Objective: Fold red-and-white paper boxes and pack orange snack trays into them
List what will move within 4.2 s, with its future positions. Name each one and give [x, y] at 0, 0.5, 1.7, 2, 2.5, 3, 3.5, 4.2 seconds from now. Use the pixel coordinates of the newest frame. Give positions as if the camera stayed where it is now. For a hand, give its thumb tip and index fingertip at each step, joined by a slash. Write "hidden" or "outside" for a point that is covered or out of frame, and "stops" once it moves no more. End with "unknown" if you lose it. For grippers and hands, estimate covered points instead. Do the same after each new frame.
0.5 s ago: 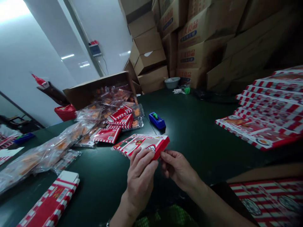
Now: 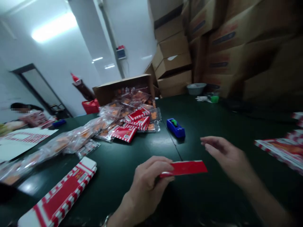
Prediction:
red-and-white paper box: [182, 168] [137, 104] [135, 111] stops
red-and-white paper box: [62, 192] [65, 186] [159, 174] [160, 170] [162, 170] [165, 182] [169, 196] [172, 198]
left hand: [174, 174]/[179, 171] [82, 164]/[77, 160] [141, 162]/[143, 161] [132, 158]/[134, 158] [155, 167]/[144, 159] [157, 173]/[145, 164] [157, 181]/[156, 173] [158, 172]/[154, 164]
right hand: [193, 155]/[192, 145] [138, 106]/[141, 109] unknown

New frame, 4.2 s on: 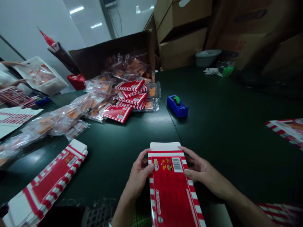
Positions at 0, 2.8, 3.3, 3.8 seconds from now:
red-and-white paper box: [173, 189] hidden hidden [166, 203]
bagged orange snack tray: hidden [47, 226] [15, 218] outside
left hand: [157, 161]/[152, 149] [56, 174]/[54, 171] [41, 137]/[41, 135] [118, 162]/[120, 148]

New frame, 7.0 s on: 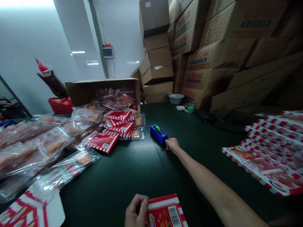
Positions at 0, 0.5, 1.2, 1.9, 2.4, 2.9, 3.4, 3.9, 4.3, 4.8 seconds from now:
red-and-white paper box: [166, 214] [167, 179] [174, 205] [125, 131] [115, 117] [105, 132] stops
red-and-white paper box: [26, 214] [26, 214] [26, 214] [26, 214] outside outside [99, 205] [160, 196] [161, 200] [154, 190]
left hand: [144, 192]/[144, 202] [157, 200]/[166, 194] outside [114, 171]/[116, 161] [27, 225]/[34, 210] outside [74, 203]/[81, 190] [124, 207]/[125, 192] [119, 202]/[120, 195] [142, 184]/[132, 174]
right hand: [165, 135]/[165, 136] [192, 193]/[194, 208] [175, 190]/[177, 193] unknown

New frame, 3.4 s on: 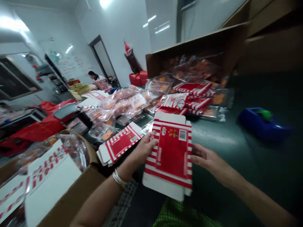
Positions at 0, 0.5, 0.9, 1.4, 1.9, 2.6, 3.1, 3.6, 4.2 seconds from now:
red-and-white paper box: [169, 153] [250, 187] [250, 192] [236, 176] [230, 192] outside outside outside outside
left hand: [160, 141]/[161, 137] [202, 166]/[200, 157] [193, 161]/[192, 156] [228, 162]/[207, 148] [224, 169]/[214, 156] [223, 176]/[211, 166] [227, 182]/[225, 186] [234, 191]/[230, 191] [246, 189]/[250, 196]

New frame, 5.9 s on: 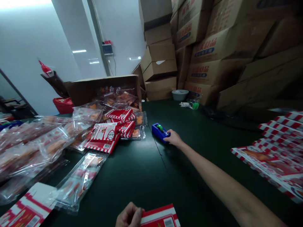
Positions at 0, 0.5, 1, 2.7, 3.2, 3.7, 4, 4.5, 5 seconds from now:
red-and-white paper box: hidden hidden [162, 226] hidden hidden hidden [188, 132] stops
red-and-white paper box: [26, 209] [26, 209] [26, 209] [26, 209] outside outside [128, 196] [177, 220] [174, 206]

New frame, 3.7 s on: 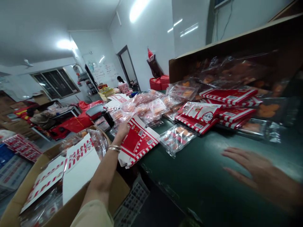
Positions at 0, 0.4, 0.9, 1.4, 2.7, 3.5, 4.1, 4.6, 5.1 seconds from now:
red-and-white paper box: [137, 139] [226, 186] outside outside [265, 226] outside outside outside outside
left hand: [133, 123]/[132, 121] [184, 149]/[181, 145] [250, 193]/[251, 198] [269, 218]/[240, 183] [298, 223]/[253, 184] outside/[267, 205] unknown
right hand: [216, 164]/[213, 156] [221, 164]/[211, 159] [268, 211]/[261, 205] outside/[297, 195] outside outside unknown

